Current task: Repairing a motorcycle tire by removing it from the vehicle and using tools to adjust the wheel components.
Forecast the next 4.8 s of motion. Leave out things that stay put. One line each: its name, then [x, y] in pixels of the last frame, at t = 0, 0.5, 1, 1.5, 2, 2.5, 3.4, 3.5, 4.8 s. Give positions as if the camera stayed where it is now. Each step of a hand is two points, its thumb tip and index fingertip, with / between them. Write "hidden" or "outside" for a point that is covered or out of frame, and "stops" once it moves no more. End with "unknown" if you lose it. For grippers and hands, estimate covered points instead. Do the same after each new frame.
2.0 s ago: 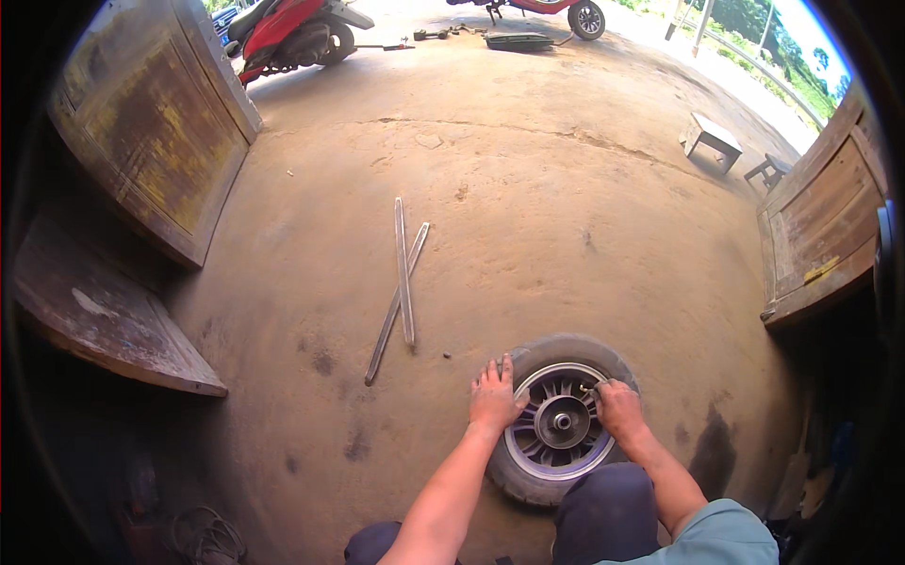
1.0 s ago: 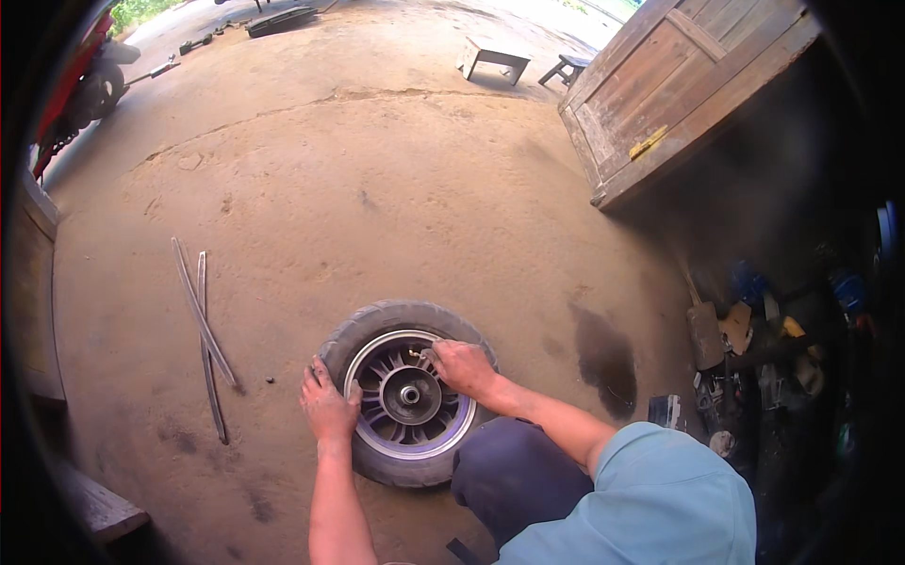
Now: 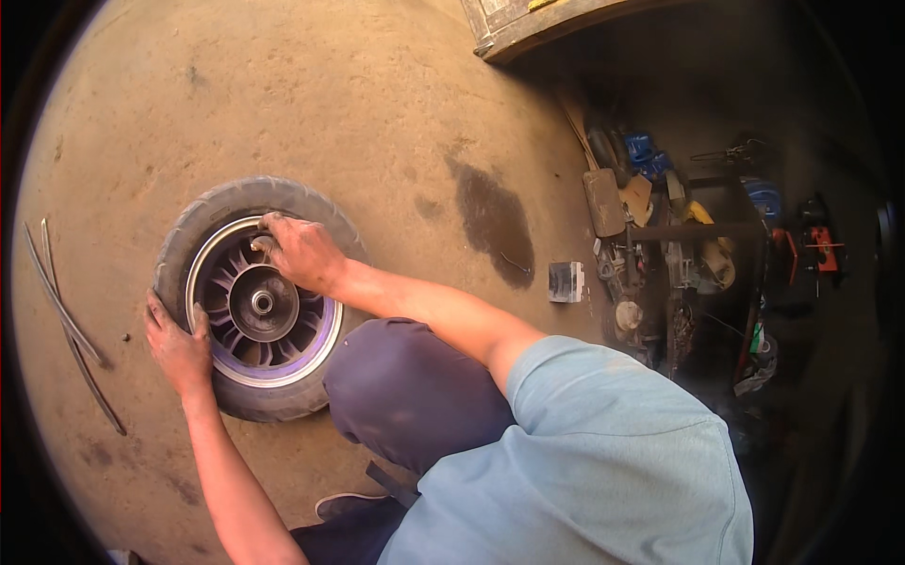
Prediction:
small metal valve tool: hidden hidden hidden [257, 248] [260, 245] [255, 249] [253, 252] [253, 251] [413, 200]
right hand: [266, 246]/[263, 229] [259, 257]/[249, 233] [257, 254]/[254, 232] [269, 245]/[276, 233] [277, 242]/[282, 230] [285, 239]/[273, 236] [269, 251]/[266, 246] [267, 252]/[266, 247] [302, 172]/[312, 175]

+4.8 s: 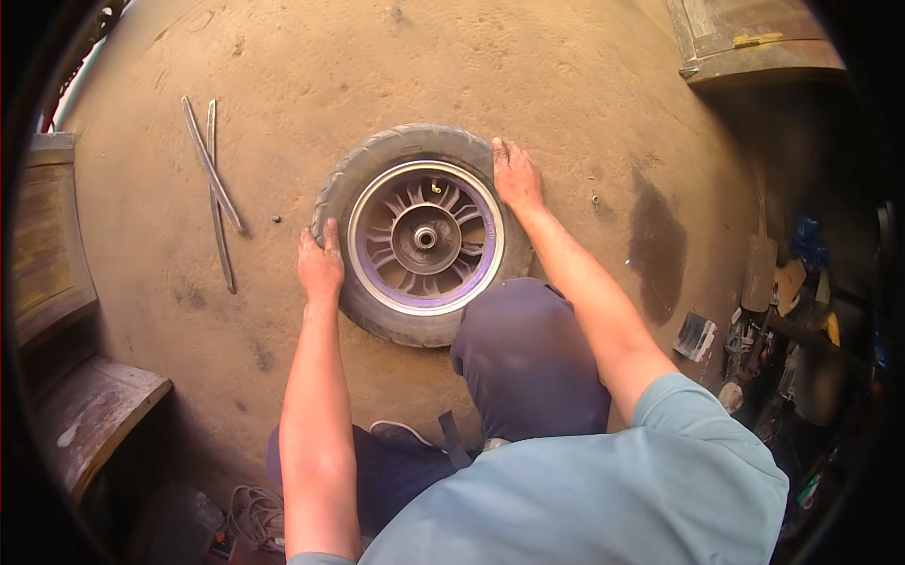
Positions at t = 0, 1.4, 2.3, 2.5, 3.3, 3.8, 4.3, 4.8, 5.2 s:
scooter wheel with tire: [424, 236] [360, 157] [415, 224] [414, 226] [415, 225] [424, 221] [432, 219] [405, 225] [409, 222]
steel tire lever: [209, 167] [209, 167] [209, 167] [209, 167] [209, 167] [209, 167] [209, 167] [189, 203] [243, 312]
steel tire lever: [215, 202] [215, 202] [215, 202] [215, 202] [215, 202] [215, 202] [215, 202] [207, 234] [281, 352]
left hand: [332, 221]/[304, 228] [196, 214]/[217, 184] [330, 262]/[311, 278] [329, 257]/[306, 274] [341, 256]/[306, 271] [351, 254]/[309, 263] [243, 200]/[212, 206] [220, 257]/[212, 260] [309, 360]/[311, 370]
right hand: [496, 137]/[504, 143] [478, 86]/[484, 54] [497, 190]/[524, 162] [494, 187]/[520, 165] [497, 182]/[521, 161] [504, 181]/[530, 162] [511, 181]/[540, 164] [486, 183]/[514, 162] [375, 345]/[396, 319]

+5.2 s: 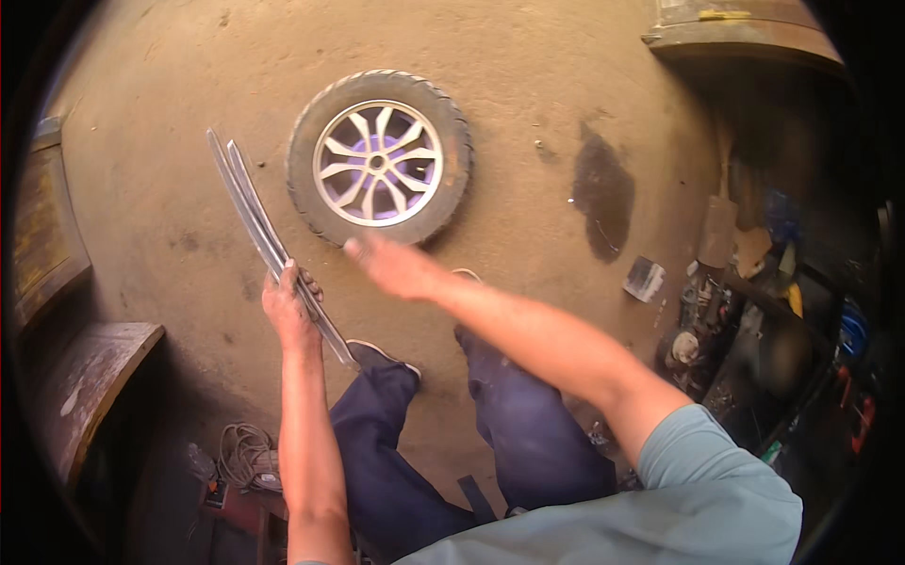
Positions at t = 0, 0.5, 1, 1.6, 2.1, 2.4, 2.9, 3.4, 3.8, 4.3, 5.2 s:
steel tire lever: [250, 222] [315, 305] [267, 339] [179, 285] [156, 246] [153, 241] [165, 241] [159, 267] [154, 275] [159, 278] [162, 319]
steel tire lever: [279, 251] [518, 279] [532, 253] [542, 201] [515, 117] [483, 92] [469, 56] [481, 21] [435, 13] [424, 7] [361, 7]
left hand: [299, 259]/[300, 269] [355, 377]/[363, 383] [306, 386]/[305, 398] [231, 330]/[219, 329] [227, 315]/[225, 318] [228, 311]/[226, 315] [228, 316]/[221, 316] [231, 333]/[223, 329] [229, 335]/[223, 331] [237, 333]/[231, 332] [252, 343]/[251, 339]
right hand: [351, 246]/[370, 232] [562, 374]/[576, 333] [573, 326]/[566, 291] [596, 272]/[594, 226] [588, 156]/[575, 153] [564, 140]/[567, 136] [530, 84]/[528, 80] [567, 43]/[555, 51] [532, 22]/[529, 33] outside/[503, 12] outside

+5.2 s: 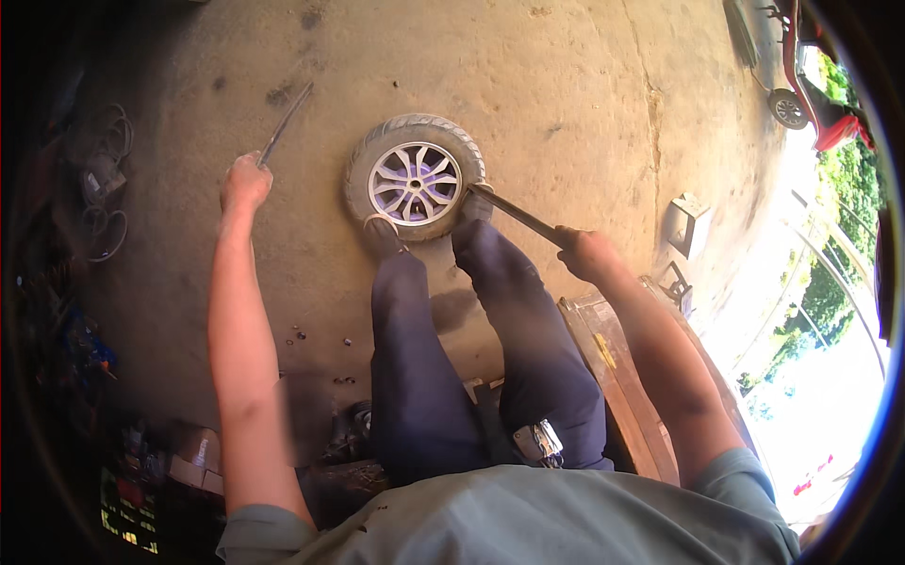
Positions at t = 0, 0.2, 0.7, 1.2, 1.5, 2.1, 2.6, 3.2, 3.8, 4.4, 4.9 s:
steel tire lever: [281, 127] [282, 125] [290, 121] [294, 116] [290, 115] [286, 120] [278, 123] [283, 117] [299, 155] [290, 136] [300, 127]
steel tire lever: [522, 216] [515, 204] [510, 212] [496, 199] [504, 189] [495, 187] [496, 182] [503, 176] [495, 187] [495, 179] [493, 178]
left hand: [257, 165]/[253, 153] [257, 163]/[256, 159] [269, 156]/[269, 150] [275, 148]/[272, 145] [278, 159]/[276, 155] [275, 165]/[274, 161] [272, 165]/[274, 160] [264, 157]/[267, 154] [299, 202]/[297, 203] [289, 179]/[288, 183] [300, 175]/[299, 180]
right hand: [566, 249]/[557, 234] [560, 235]/[550, 221] [559, 241]/[545, 225] [527, 227]/[526, 225] [545, 223]/[537, 215] [529, 214]/[523, 206] [541, 199]/[527, 192] [550, 188]/[539, 183] [534, 208]/[522, 195] [537, 201]/[524, 193] [523, 199]/[516, 192]

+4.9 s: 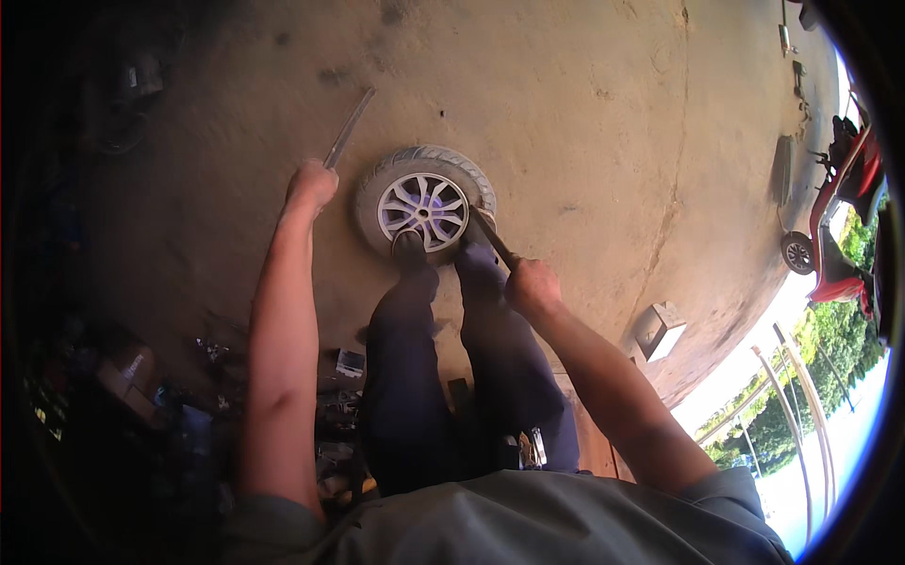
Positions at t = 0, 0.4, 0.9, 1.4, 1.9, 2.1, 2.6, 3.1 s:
steel tire lever: [346, 131] [366, 144] [343, 186] [367, 172] stops
steel tire lever: [496, 242] [510, 249] [504, 260] [529, 259] [507, 294] [504, 287] [512, 250] [480, 248]
left hand: [328, 169]/[325, 172] [347, 188]/[347, 194] [319, 254]/[313, 256] [502, 271]/[508, 256] [498, 278]/[504, 280] [499, 276]/[499, 277] [530, 251]/[531, 261] [502, 241]/[499, 245]
right hand: [515, 270]/[512, 260] [528, 294]/[532, 277] [535, 313]/[530, 321] [528, 301]/[548, 265] [529, 310]/[516, 308] [520, 320]/[516, 314] [544, 291]/[538, 278] [492, 285]/[485, 285]

